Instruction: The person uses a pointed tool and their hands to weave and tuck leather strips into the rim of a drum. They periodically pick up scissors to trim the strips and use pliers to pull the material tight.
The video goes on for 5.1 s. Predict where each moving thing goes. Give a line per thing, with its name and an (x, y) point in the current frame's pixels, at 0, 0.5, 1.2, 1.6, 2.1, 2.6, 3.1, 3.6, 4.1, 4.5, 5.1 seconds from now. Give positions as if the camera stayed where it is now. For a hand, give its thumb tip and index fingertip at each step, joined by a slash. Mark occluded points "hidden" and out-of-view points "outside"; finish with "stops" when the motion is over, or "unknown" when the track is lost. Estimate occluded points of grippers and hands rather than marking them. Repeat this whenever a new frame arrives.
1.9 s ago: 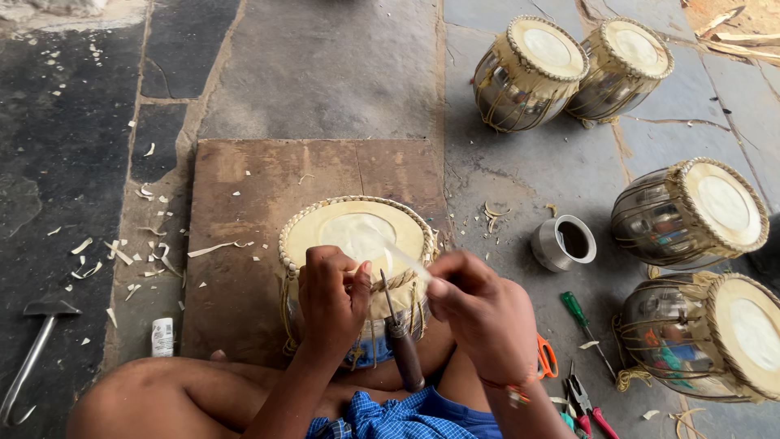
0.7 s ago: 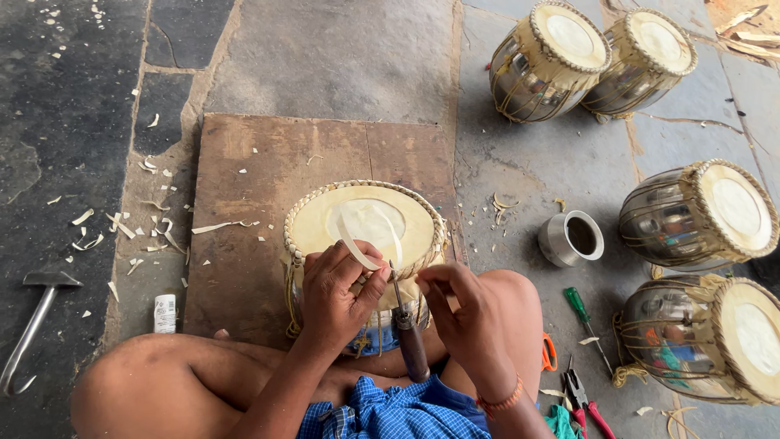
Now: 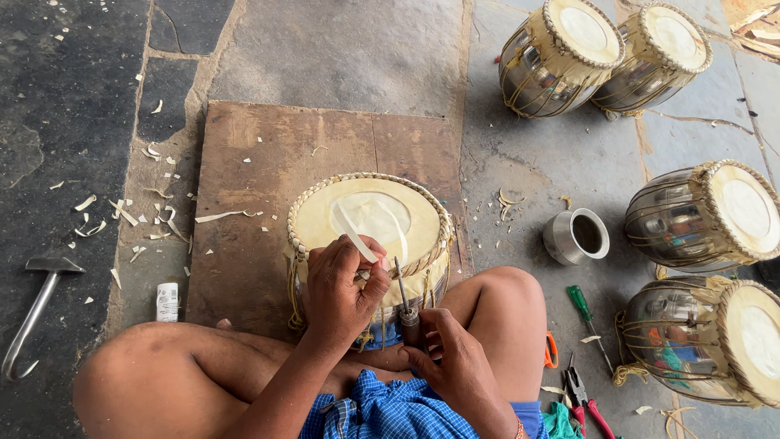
drum with braided leather rim: (369, 254) (369, 256) (372, 256) (375, 253) (374, 251) (372, 250) (374, 238) (380, 251) (370, 254) stops
awl with dark wooden handle: (409, 323) (409, 323) (416, 334) (435, 346) (418, 364) (400, 383) (400, 383) (400, 383) (413, 359) (449, 316) (427, 316)
pale leather strip: (353, 237) (352, 236) (380, 244) (379, 234) (369, 212) (416, 319) (404, 282) (403, 329) (395, 373) stops
left hand: (383, 261)/(377, 257) (380, 258)/(375, 257) (407, 276)/(393, 265) (411, 281)/(400, 269) (387, 254)/(390, 246) (387, 265)/(384, 260) (392, 265)/(383, 243) (396, 257)/(398, 250) (388, 262)/(385, 236) (401, 263)/(384, 235) (414, 260)/(380, 241)
right hand: (405, 352)/(419, 317) (403, 352)/(417, 313) (399, 355)/(411, 319) (422, 363)/(417, 319) (396, 400)/(383, 378) (430, 356)/(444, 352) (409, 301)/(430, 305) (407, 346)/(409, 340) (436, 399)/(433, 348) (452, 345)/(458, 302) (418, 336)/(431, 291)

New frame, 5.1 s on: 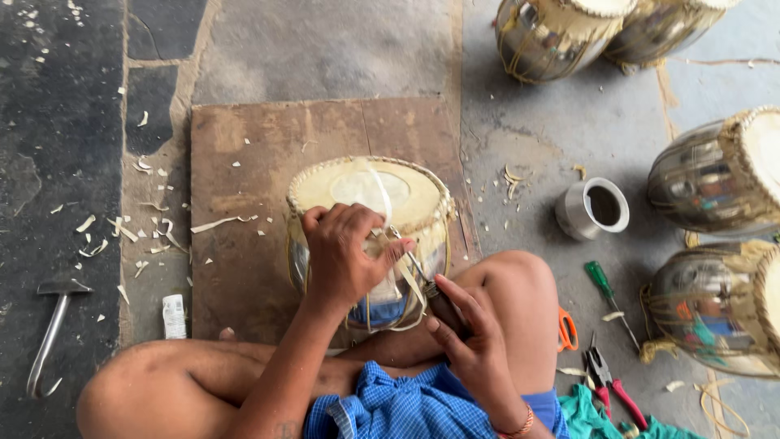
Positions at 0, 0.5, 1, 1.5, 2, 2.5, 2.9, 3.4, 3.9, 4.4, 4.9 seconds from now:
awl with dark wooden handle: (436, 298) (422, 302) (422, 318) stops
pale leather strip: (383, 193) (383, 193) (402, 279) (413, 301) (393, 222) (389, 236) (374, 234) (378, 237) (386, 239) (398, 238) (388, 234)
left hand: (416, 242)/(381, 226) (404, 229)/(387, 227) (392, 242)/(391, 241) (393, 260)/(397, 253) (390, 251)/(388, 244) (404, 262)/(392, 254) (389, 261)/(380, 256) (390, 262)/(380, 260) (385, 264)/(378, 260) (386, 262)/(376, 262) (393, 261)/(384, 262)
right hand: (429, 319)/(439, 272) (413, 341)/(418, 301) (390, 405)/(390, 399) (437, 325)/(427, 320) (421, 243)/(418, 236) (414, 257)/(410, 241) (422, 248)/(421, 226) (410, 253)/(408, 233) (408, 251)/(408, 233) (407, 248)/(408, 232) (407, 253)/(405, 224)

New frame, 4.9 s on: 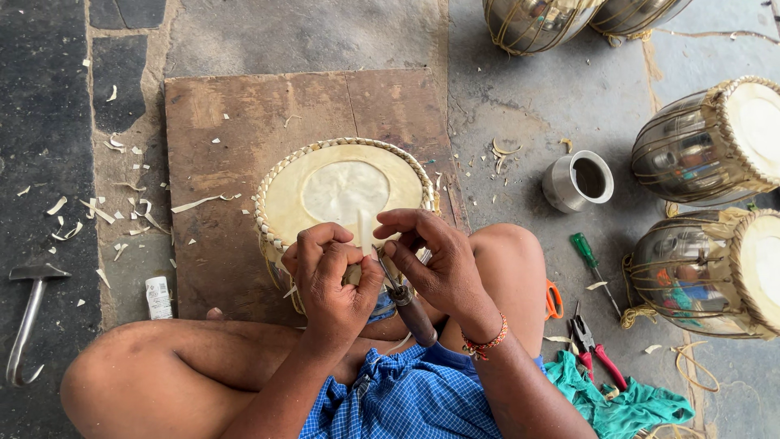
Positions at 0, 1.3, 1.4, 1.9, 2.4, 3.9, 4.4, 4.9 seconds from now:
drum with braided leather rim: (346, 223) (348, 229) (337, 240) (351, 238) (345, 219) (339, 219) (335, 229) (329, 223)
awl with dark wooden handle: (406, 305) (406, 305) (406, 305) (406, 305) (406, 305) (619, 163) (472, 203) (400, 233)
pale leather strip: (364, 232) (394, 279) (394, 280) (389, 282) (402, 253) (386, 336) stops
left hand: (373, 256)/(363, 258) (364, 229)/(361, 224) (359, 221)/(352, 216) (374, 258)/(362, 242) (375, 253)/(377, 241) (352, 307)/(347, 290) (351, 293)/(345, 269) (344, 282)/(337, 252)
right hand: (387, 247)/(385, 218) (406, 350)/(402, 312) (417, 380)/(404, 353) (400, 277)/(406, 272) (417, 263)/(437, 266) (625, 163)/(642, 152) (488, 185)/(495, 149) (414, 172)/(409, 155)

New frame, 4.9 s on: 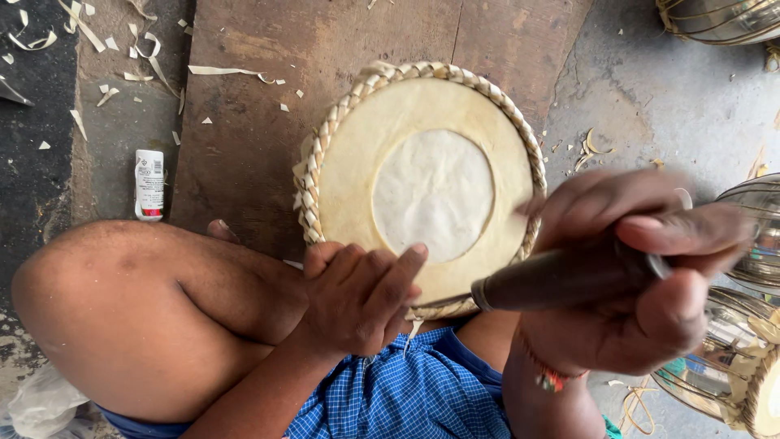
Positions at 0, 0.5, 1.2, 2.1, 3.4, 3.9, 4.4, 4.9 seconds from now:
drum with braided leather rim: (420, 195) (418, 173) (432, 205) (425, 225) stops
awl with dark wooden handle: (542, 280) (444, 250) (422, 234) (422, 234) (422, 234) (410, 241) stops
pale leather strip: hidden hidden (405, 347) (359, 348) (358, 338) (357, 343) (364, 341) (366, 340)
left hand: (415, 285)/(420, 242) (406, 246)/(408, 216) (403, 322)/(398, 285) (359, 317)/(361, 329) (364, 309)/(371, 297) (365, 309)/(368, 300) (377, 311)/(376, 302) (378, 309)/(378, 298)
right hand: (645, 227)/(650, 194) (503, 135)/(481, 170) (431, 337)/(451, 314) (353, 381)/(353, 374) (464, 335)/(526, 293) (423, 253)/(431, 223) stops

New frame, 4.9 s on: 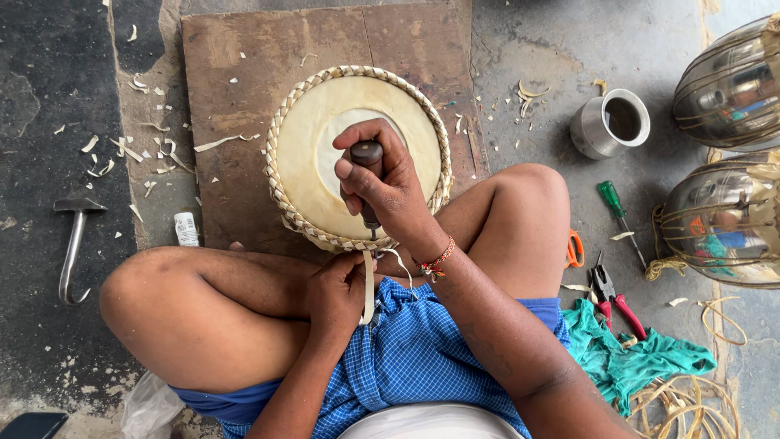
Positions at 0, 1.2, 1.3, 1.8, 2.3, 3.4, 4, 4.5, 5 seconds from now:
drum with braided leather rim: (357, 161) (349, 139) (343, 141) (363, 146) (358, 152) (360, 132) (353, 146) (344, 145) (354, 146)
awl with dark wooden handle: (368, 193) (377, 112) (373, 100) (430, 289) (412, 296) (412, 296) (449, 285) (659, 128) (583, 123)
pale leather strip: (368, 290) (371, 228) (370, 224) (371, 246) (368, 254) (376, 127) (360, 146) stops
left hand: (371, 263)/(370, 256) (369, 206)/(387, 177) (367, 194)/(384, 170) (376, 206)/(372, 190) (368, 221)/(360, 209) (376, 214)/(362, 199) (364, 224)/(343, 209) (364, 220)/(346, 203) (360, 179)/(353, 172)
right hand: (341, 168)/(343, 149) (355, 69)/(359, 34) (346, 34)/(351, 1) (405, 320)/(388, 286) (382, 220)/(377, 201) (383, 169)/(393, 172) (448, 290)/(444, 269) (661, 121)/(693, 109) unknown

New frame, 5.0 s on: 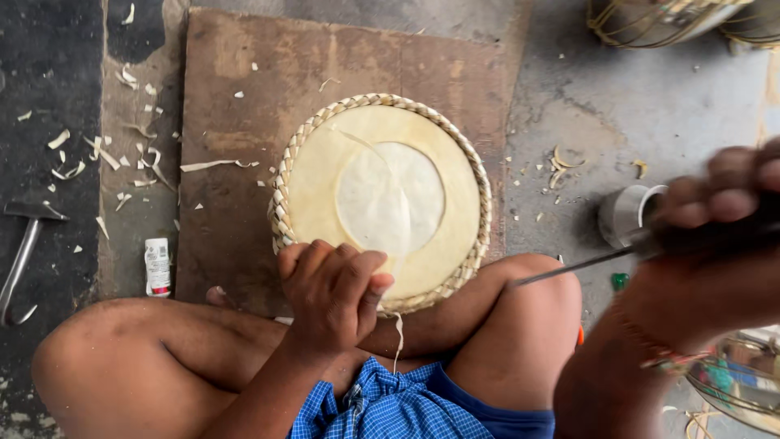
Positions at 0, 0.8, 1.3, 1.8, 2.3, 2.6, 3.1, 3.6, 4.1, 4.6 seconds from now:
drum with braided leather rim: (381, 207) (377, 196) (377, 211) (377, 231) (377, 231) (377, 231) (377, 231) (377, 231) (377, 231) (381, 245)
awl with dark wooden handle: (637, 227) (384, 206) (383, 245) (382, 232) (382, 232) (382, 232) (391, 249) (377, 234) (385, 247) (533, 155)
pale leather strip: (400, 341) (400, 341) (400, 341) (357, 368) (354, 353) (356, 355) (360, 337) (359, 338) (368, 347) (377, 362)
left hand: (389, 271)/(380, 253) (363, 251)/(365, 226) (353, 267)/(353, 246) (354, 322)/(350, 335) (358, 344)/(365, 337) (379, 358)/(383, 342) (354, 329)/(357, 322) (353, 328)/(354, 320) (376, 328)/(355, 334) (382, 344)/(402, 345)

